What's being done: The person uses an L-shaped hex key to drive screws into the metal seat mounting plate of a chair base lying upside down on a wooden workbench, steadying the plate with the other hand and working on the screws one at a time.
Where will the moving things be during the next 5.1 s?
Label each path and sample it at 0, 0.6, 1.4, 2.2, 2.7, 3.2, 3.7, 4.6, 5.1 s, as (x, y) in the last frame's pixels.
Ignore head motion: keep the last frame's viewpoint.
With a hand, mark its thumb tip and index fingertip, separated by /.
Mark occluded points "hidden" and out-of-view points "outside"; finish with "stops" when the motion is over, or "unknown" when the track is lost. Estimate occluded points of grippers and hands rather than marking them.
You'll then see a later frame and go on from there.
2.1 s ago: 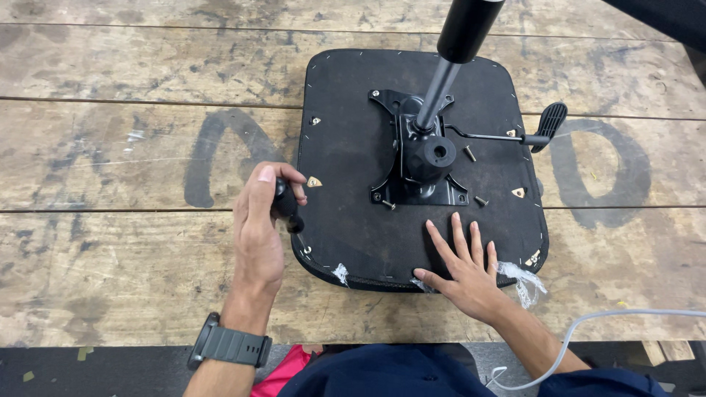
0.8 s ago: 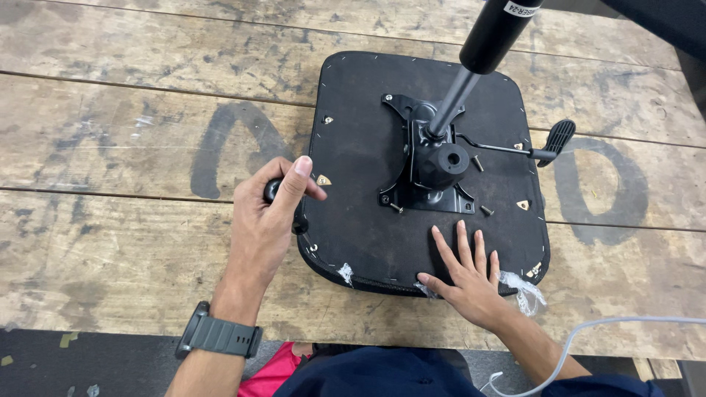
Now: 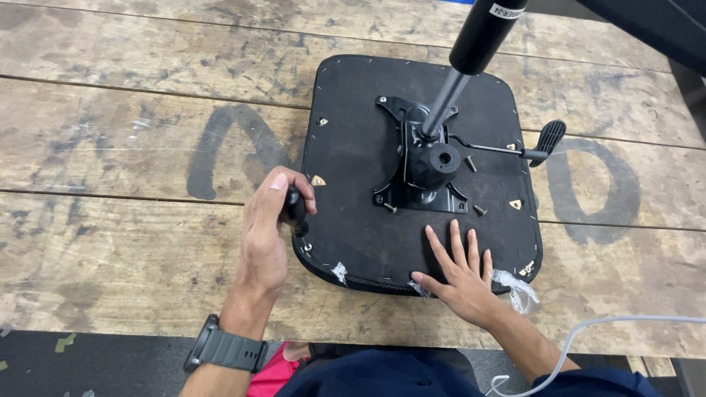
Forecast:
black-handled screwdriver: (296, 210) (289, 196) (286, 191) (293, 195) (281, 190) (279, 182) (301, 195) (278, 185) (291, 198)
left hand: (275, 174)/(310, 200) (315, 172)/(291, 184) (319, 157)/(321, 183) (317, 180)/(299, 182) (319, 160)/(316, 164) (304, 150)/(302, 179) (299, 150)/(308, 166) (313, 158)/(305, 179) (272, 155)/(302, 170)
right hand: (413, 278)/(428, 232) (412, 277)/(427, 230) (411, 277)/(427, 231) (413, 278)/(426, 232) (412, 278)/(426, 231) (411, 277)/(425, 230) (461, 247)/(438, 260) (434, 239)/(434, 269) (439, 235)/(437, 263)

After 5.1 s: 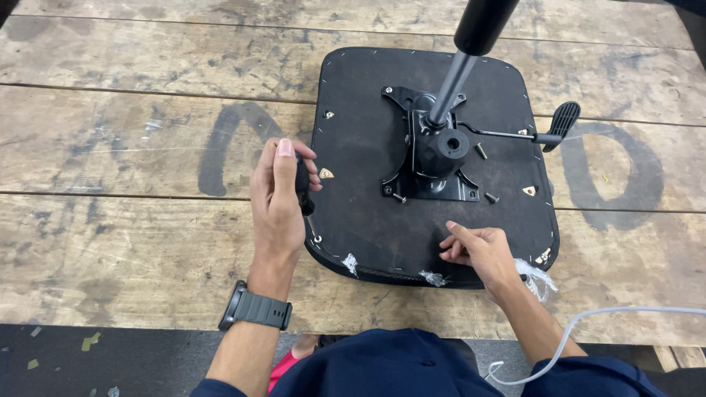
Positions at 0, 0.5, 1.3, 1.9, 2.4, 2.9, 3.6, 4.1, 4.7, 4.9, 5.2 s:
black-handled screwdriver: (302, 187) (299, 194) (315, 190) (292, 192) (297, 188) (308, 200) (283, 193) (296, 185) (318, 175) (308, 172) (304, 172)
left hand: (282, 145)/(312, 160) (334, 166)/(312, 171) (294, 158)/(332, 177) (321, 163)/(308, 170) (324, 161)/(326, 188) (313, 166)/(322, 178) (314, 159)/(316, 179) (334, 156)/(324, 186) (351, 144)/(340, 184) (338, 137)/(333, 178) (333, 136)/(331, 176)

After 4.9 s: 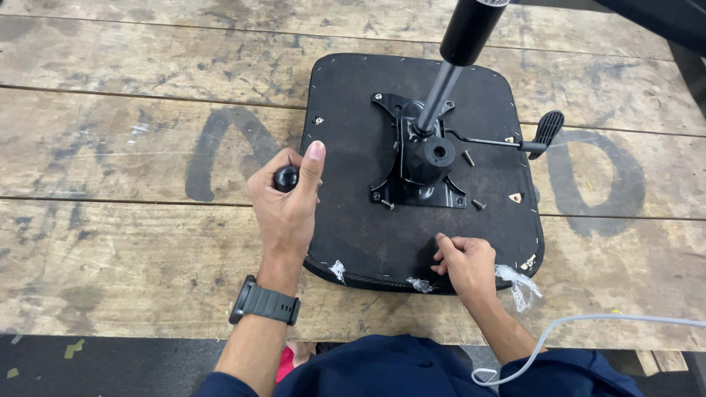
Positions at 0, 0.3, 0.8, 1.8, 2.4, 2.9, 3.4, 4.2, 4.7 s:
black-handled screwdriver: (287, 181) (283, 181) (290, 190) (278, 156) (295, 164) (289, 161) (295, 154) (291, 172) (293, 184)
left hand: (317, 147)/(313, 187) (311, 145)/(311, 185) (273, 153)/(297, 170) (294, 120)/(309, 140) (279, 121)/(306, 150) (312, 137)/(299, 153) (326, 124)/(328, 138) (270, 131)/(300, 144) (285, 145)/(295, 156)

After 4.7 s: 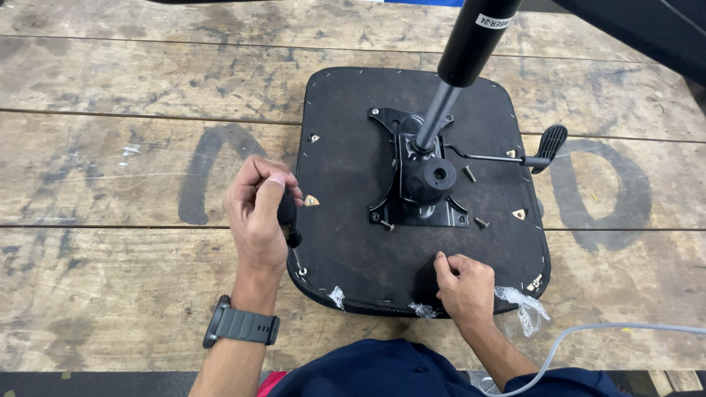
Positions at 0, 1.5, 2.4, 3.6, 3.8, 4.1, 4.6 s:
black-handled screwdriver: (287, 214) (263, 199) (272, 220) (291, 229) (282, 232) (281, 227) (271, 222)
left hand: (277, 174)/(288, 185) (283, 161)/(289, 184) (288, 171)/(283, 207) (316, 193)/(305, 236) (303, 205)/(296, 230) (303, 203)/(291, 214) (276, 182)/(279, 206)

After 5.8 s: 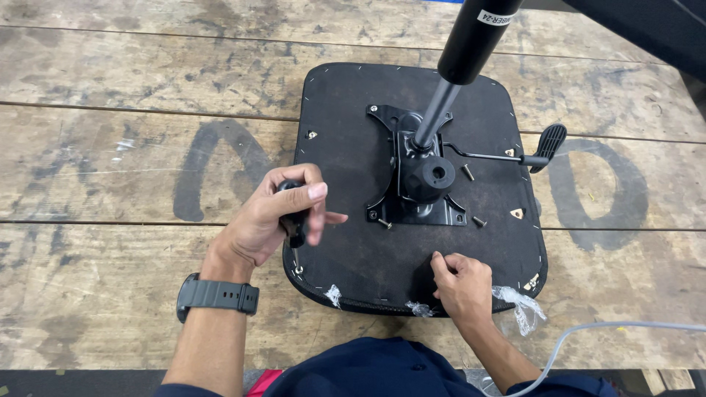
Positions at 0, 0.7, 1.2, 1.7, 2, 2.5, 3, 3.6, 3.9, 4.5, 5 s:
black-handled screwdriver: (292, 224) (289, 221) (287, 224) (293, 228) (265, 222) (273, 212) (274, 214) (280, 204) (286, 216) (275, 223) (285, 207)
left hand: (320, 184)/(309, 204) (308, 181)/(296, 188) (308, 172)/(307, 200) (293, 189)/(303, 191) (292, 192)/(266, 194) (241, 178)/(285, 192) (295, 186)/(272, 188) (311, 169)/(313, 182) (289, 170)/(310, 194) (280, 179)/(274, 183) (298, 168)/(314, 174)

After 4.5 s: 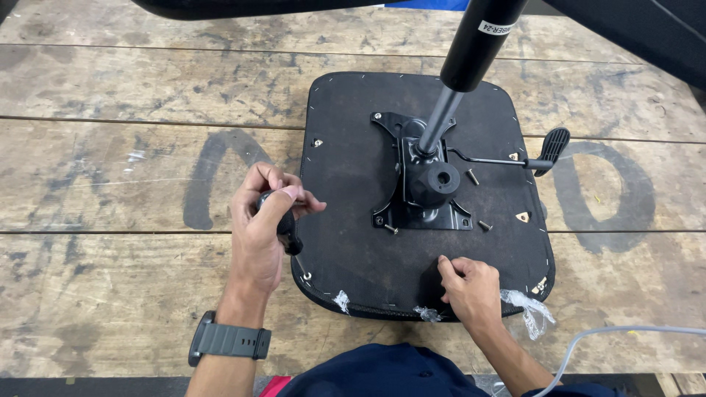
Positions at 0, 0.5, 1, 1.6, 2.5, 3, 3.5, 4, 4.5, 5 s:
black-handled screwdriver: (286, 227) (295, 212) (289, 215) (288, 221) (282, 223) (266, 232) (279, 225) (284, 229) (269, 239) (272, 236)
left hand: (290, 185)/(285, 190) (308, 174)/(323, 180) (318, 199)/(296, 196) (262, 192)/(305, 199) (272, 205)/(296, 201) (304, 209)/(285, 217) (257, 209)/(299, 210) (311, 222)/(287, 215) (304, 224)/(268, 228) (308, 225)/(271, 235)

